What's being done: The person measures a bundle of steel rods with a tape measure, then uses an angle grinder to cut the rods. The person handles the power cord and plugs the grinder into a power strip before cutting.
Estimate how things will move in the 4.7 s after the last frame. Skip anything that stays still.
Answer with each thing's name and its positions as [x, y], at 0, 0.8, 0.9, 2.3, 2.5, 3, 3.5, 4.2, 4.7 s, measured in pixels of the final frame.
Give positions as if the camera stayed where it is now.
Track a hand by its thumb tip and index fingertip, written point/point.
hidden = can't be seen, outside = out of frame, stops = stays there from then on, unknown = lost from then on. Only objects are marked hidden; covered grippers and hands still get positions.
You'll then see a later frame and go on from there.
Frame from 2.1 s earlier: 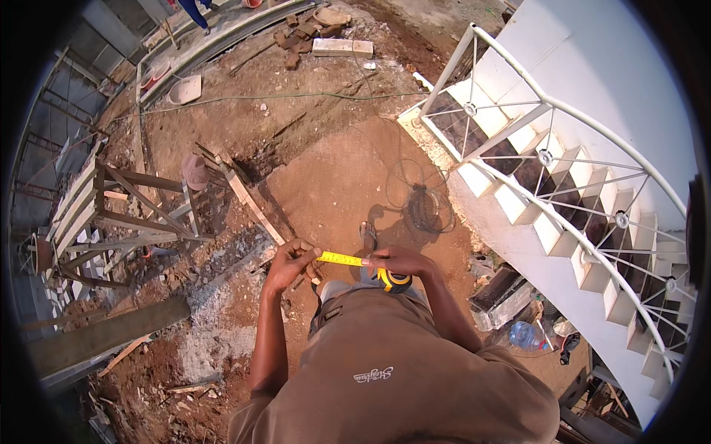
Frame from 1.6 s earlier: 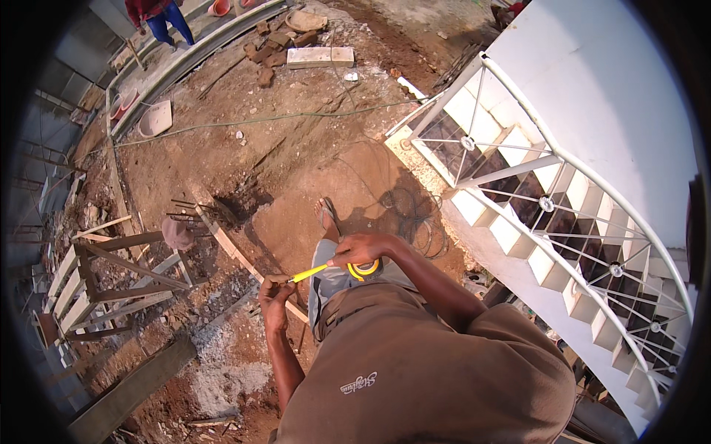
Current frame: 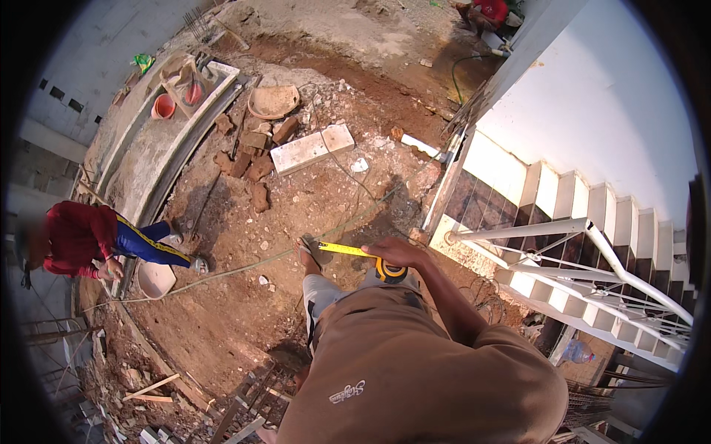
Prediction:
yellow and black tape measure: [390, 270] [263, 117] [261, 107] [299, 4] [289, 6] [279, 13] [294, 25] [310, 31] [309, 30]
left hand: [308, 340]/[313, 343] [222, 85]/[229, 90] [225, 84]/[232, 89] [233, 53]/[234, 56] [256, 87]/[259, 90] [333, 56]/[335, 56] [301, 88]/[304, 89] [294, 100]/[298, 108] [265, 99]/[268, 104]
right hand: [361, 246]/[373, 260] [255, 101]/[258, 117] [257, 97]/[260, 113] [291, 5]/[294, 8] [280, 9]/[285, 11] [272, 18]/[276, 18] [288, 30]/[292, 30] [305, 34]/[308, 33] [305, 32]/[308, 32]

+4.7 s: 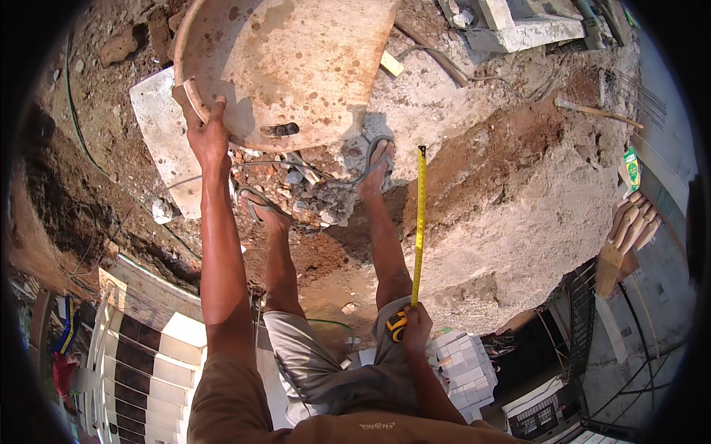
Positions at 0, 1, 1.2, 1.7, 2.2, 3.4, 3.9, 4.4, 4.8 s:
yellow and black tape measure: [399, 324] [435, 253] [452, 234] [472, 306] [624, 296] hidden hidden hidden hidden
dirty beige plastic scoop: [280, 64] outside outside outside outside outside outside hidden hidden
cream power strip with cord: [391, 63] [396, 96] [417, 183] [441, 278] [220, 396] outside outside hidden hidden
left hand: [228, 98]/[222, 97] [404, 106]/[391, 93] [422, 193]/[410, 162] [470, 262]/[433, 236] [201, 389]/[205, 364] outside outside unknown
right hand: [409, 308]/[403, 311] [437, 229]/[442, 223] [454, 202]/[456, 195] [473, 284]/[465, 272] [662, 267]/[631, 273] unknown

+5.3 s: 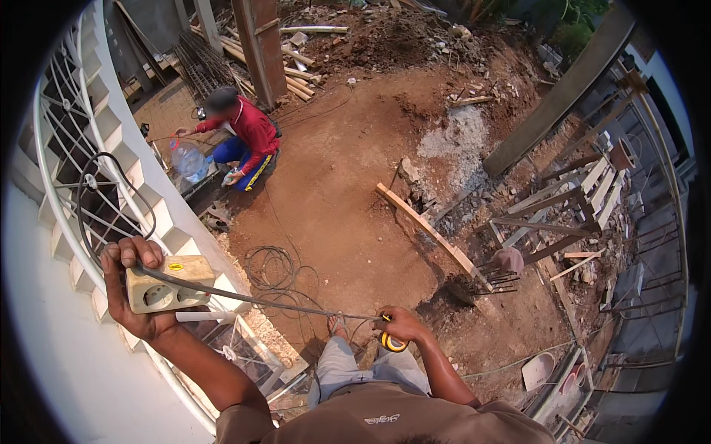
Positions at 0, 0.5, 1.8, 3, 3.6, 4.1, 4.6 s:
yellow and black tape measure: [393, 340] [382, 240] [405, 15] outside [507, 21] [529, 20] [543, 12]
cream power strip with cord: [170, 284] [71, 171] outside outside outside [495, 0] outside
left hand: [106, 262]/[121, 257] [28, 165]/[35, 146] [398, 1]/[393, 3] outside outside [498, 0]/[496, 1] outside
right hand: [371, 326]/[375, 320] [370, 222]/[371, 224] [403, 11]/[407, 14] outside [511, 22]/[510, 22] [533, 20]/[532, 21] [546, 10]/[545, 11]

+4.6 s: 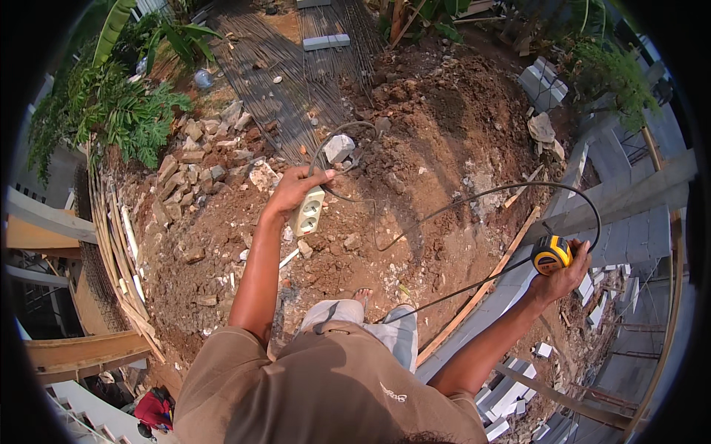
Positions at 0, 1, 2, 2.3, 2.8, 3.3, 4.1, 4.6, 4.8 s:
yellow and black tape measure: [551, 254] [430, 33] [311, 58] [280, 54] [277, 37] [259, 4] outside outside outside
cream power strip with cord: [310, 212] [312, 123] hidden hidden [269, 30] outside outside outside outside
left hand: [330, 176]/[325, 187] [276, 97]/[280, 112] [231, 59]/[228, 64] [248, 58]/[252, 58] [263, 33]/[263, 31] [250, 15]/[255, 13] [249, 6]/[249, 9] [231, 7]/[232, 9] [229, 3]/[230, 4]
right hand: [583, 247]/[577, 241] [427, 18]/[425, 21] [303, 57]/[300, 59] [270, 51]/[270, 53] [278, 30]/[270, 36] outside outside outside outside

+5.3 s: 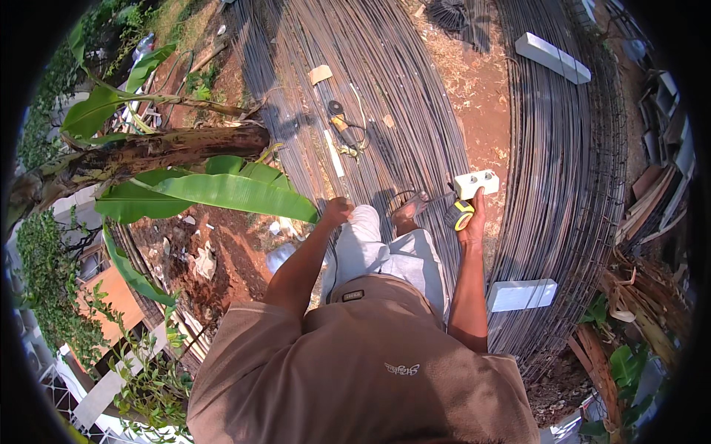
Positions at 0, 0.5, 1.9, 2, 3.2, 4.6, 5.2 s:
yellow and black tape measure: [461, 214] [414, 225] [399, 217] [403, 221] [444, 362] [507, 330] [514, 308]
cream power strip with cord: [475, 183] [417, 180] [434, 189] [438, 196] [464, 378] [527, 330] [531, 310]
yellow and grey angle grinder: [341, 127] [341, 127] [342, 111] [344, 108] [545, 336] [581, 306] [574, 296]
left hand: [354, 210]/[351, 208] [343, 145]/[336, 147] [344, 118]/[345, 117] [344, 117]/[345, 115] [536, 344]/[548, 327] [577, 311]/[582, 302] [571, 296]/[576, 294]
right hand: [484, 190]/[469, 183] [426, 202]/[417, 205] [414, 201]/[413, 199] [419, 207]/[418, 205] [454, 366]/[455, 363] [514, 330]/[515, 323] [522, 309]/[522, 304]

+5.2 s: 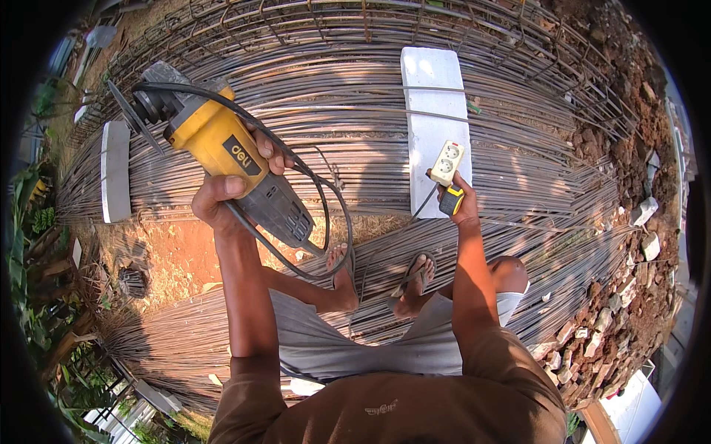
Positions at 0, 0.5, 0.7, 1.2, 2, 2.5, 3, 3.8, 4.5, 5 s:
yellow and black tape measure: [451, 200] [455, 194] [465, 193] [452, 187] hidden hidden hidden hidden [395, 220] [395, 220]
cream power strip with cord: [448, 162] [439, 160] [431, 162] stops
yellow and grey angle grinder: [231, 158] [271, 136] [266, 126] [294, 116] [414, 181] [413, 195] [452, 206] [429, 174] [176, 135] [234, 134]
left hand: [230, 189]/[250, 120] [281, 142]/[298, 124] [278, 138]/[292, 117] [308, 131]/[297, 95] [387, 172]/[381, 165] [383, 138]/[383, 142] [324, 150]/[324, 138] [423, 238]/[440, 193] [213, 154]/[204, 124] [265, 178]/[268, 147]
right hand: [457, 171]/[445, 169] [462, 171]/[458, 177] [480, 172]/[474, 176] [463, 166]/[466, 171] [413, 162]/[407, 155] [406, 190]/[404, 179] [456, 211]/[463, 169] [441, 160]/[444, 133] [409, 200]/[416, 208] [327, 115]/[333, 112]

